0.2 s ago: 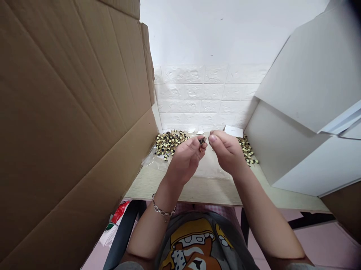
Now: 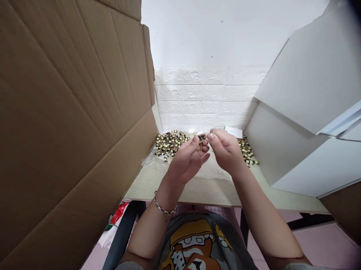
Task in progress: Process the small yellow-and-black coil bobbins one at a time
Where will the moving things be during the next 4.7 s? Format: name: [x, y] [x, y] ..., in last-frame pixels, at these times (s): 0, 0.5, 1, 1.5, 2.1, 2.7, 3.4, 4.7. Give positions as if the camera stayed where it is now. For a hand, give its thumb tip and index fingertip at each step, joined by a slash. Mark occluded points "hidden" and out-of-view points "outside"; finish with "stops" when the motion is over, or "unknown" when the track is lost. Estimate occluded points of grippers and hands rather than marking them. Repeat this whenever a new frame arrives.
small yellow-and-black coil bobbin: [202, 139] [200, 130] [203, 133] [206, 135] [205, 137] [204, 138] [209, 140] [212, 161]
left hand: [197, 135]/[205, 138] [195, 128]/[202, 130] [199, 130]/[204, 131] [202, 133]/[207, 132] [203, 135]/[209, 133] [203, 137]/[205, 134] [211, 143]/[211, 137] [209, 156]/[214, 161]
right hand: [208, 135]/[211, 148] [209, 133]/[210, 135] [212, 134]/[205, 134] [215, 136]/[207, 136] [213, 139]/[206, 138] [220, 139]/[215, 138] [220, 141]/[219, 142] [216, 156]/[216, 161]

